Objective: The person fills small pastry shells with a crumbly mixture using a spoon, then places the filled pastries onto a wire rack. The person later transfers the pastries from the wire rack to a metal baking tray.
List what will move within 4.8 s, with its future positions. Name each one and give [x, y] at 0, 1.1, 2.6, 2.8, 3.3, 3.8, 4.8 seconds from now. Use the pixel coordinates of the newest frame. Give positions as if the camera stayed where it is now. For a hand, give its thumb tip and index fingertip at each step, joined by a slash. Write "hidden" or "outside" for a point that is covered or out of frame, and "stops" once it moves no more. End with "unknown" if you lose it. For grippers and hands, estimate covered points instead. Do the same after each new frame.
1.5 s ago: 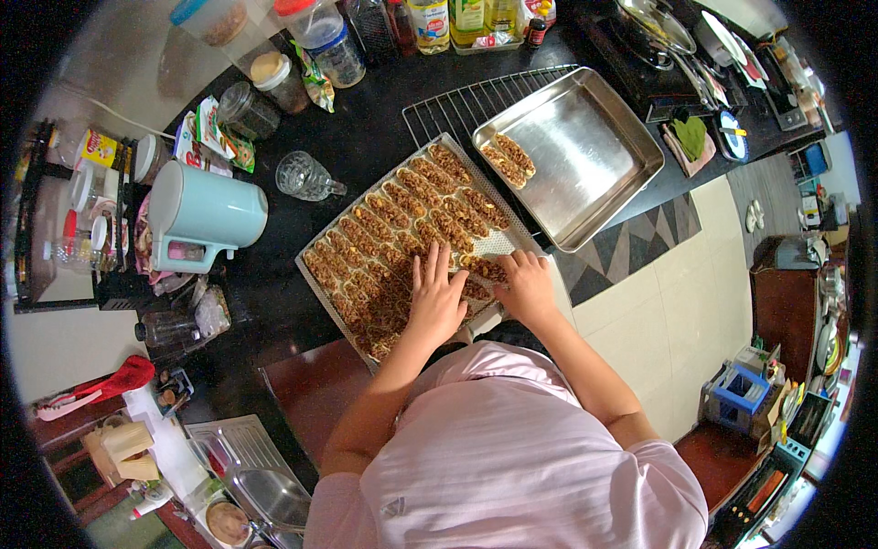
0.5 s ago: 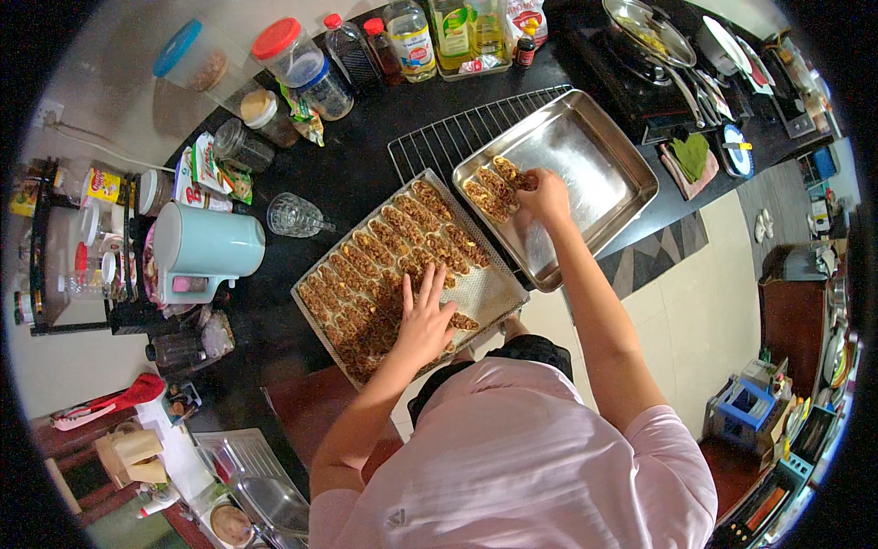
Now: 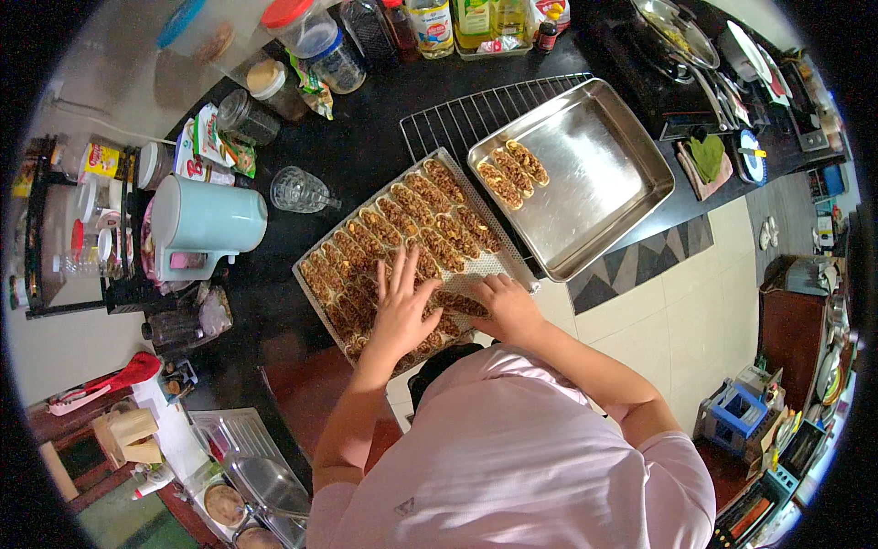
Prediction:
oblong nut-filled pastry: [460, 303] [552, 151] [540, 153] stops
oblong nut-filled pastry: [446, 324] [446, 324] [446, 311] [448, 298] [465, 275] [572, 156] [553, 143]
left hand: [440, 310]/[436, 284] [436, 330]/[440, 311] [408, 306]/[404, 284] [434, 314]/[421, 285] [473, 299]/[469, 263] [433, 274]/[435, 260] [417, 314]/[412, 306]
right hand: [475, 318]/[481, 289] [560, 169]/[567, 156] [470, 332]/[474, 303] [471, 326]/[482, 292] [494, 306]/[504, 267] [579, 180]/[594, 161] [474, 314]/[468, 297]

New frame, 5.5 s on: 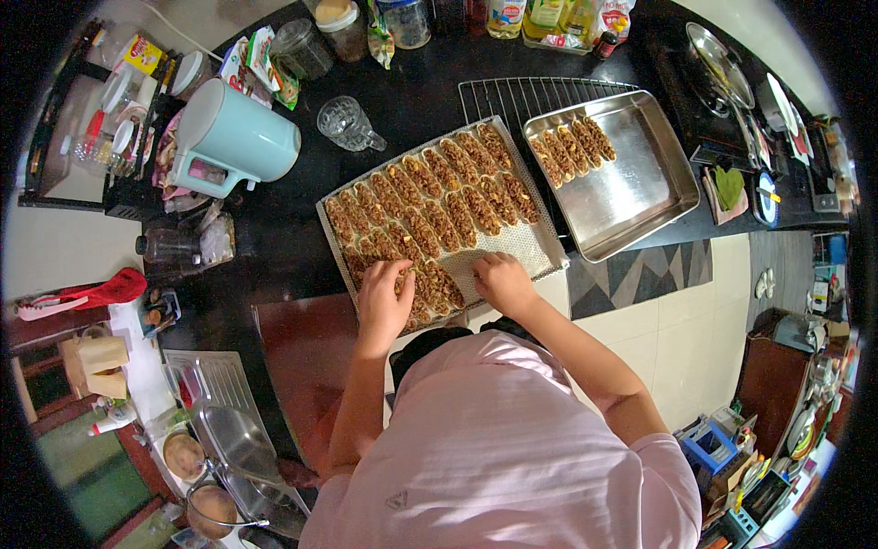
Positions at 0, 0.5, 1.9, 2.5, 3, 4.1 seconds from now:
oblong nut-filled pastry: [446, 285] [446, 285] [451, 276] [608, 162] [609, 137] [612, 134]
left hand: [410, 276]/[406, 264] [409, 269]/[405, 257] [404, 268]/[400, 259] [411, 256]/[409, 249] [419, 255]/[416, 248] [385, 271]/[382, 264]
right hand: [480, 284]/[482, 272] [501, 263]/[498, 261] [472, 301]/[467, 263] [611, 191]/[635, 167] [615, 156]/[628, 133] [447, 314]/[454, 284]

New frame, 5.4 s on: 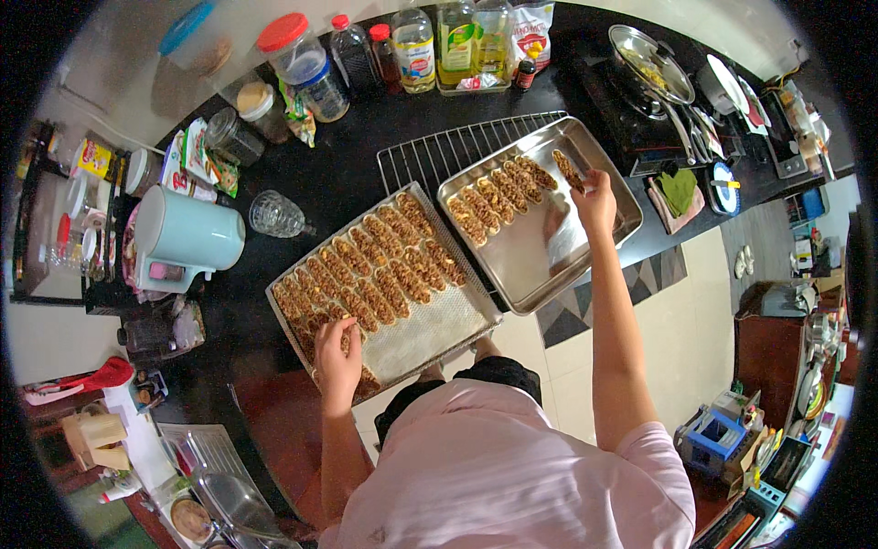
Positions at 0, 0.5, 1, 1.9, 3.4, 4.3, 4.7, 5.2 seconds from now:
oblong nut-filled pastry: [567, 169] [545, 164] stops
oblong nut-filled pastry: [368, 379] [368, 379] [368, 379] [368, 379] [369, 363] [583, 172] [560, 155] [550, 159]
left hand: [355, 330]/[352, 324] [363, 324]/[360, 316] [362, 314]/[360, 307] [320, 346]/[317, 339] [336, 391]/[324, 369] [346, 387]/[353, 365] stops
right hand: [572, 191]/[588, 175] [557, 185]/[567, 162] [549, 203]/[553, 200] outside [401, 369]/[381, 340] [588, 195]/[606, 175] [572, 177]/[582, 152] [554, 200]/[565, 176]

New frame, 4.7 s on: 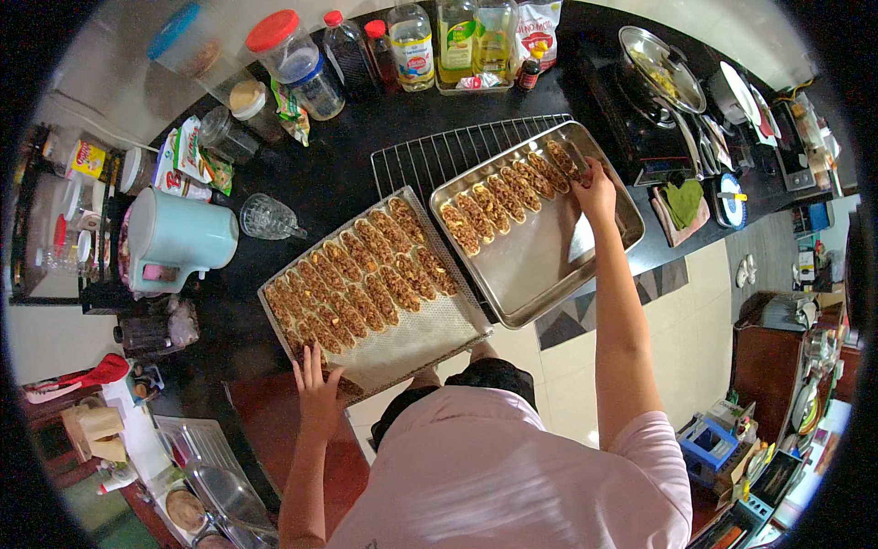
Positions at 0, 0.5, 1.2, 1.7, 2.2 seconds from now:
left hand: [336, 389]/[340, 370] [341, 390]/[342, 373] [314, 393]/[305, 372] [317, 384]/[319, 380] [328, 386]/[335, 388]
right hand: [576, 184]/[587, 159] [554, 210]/[567, 185] [372, 387]/[361, 366] stops

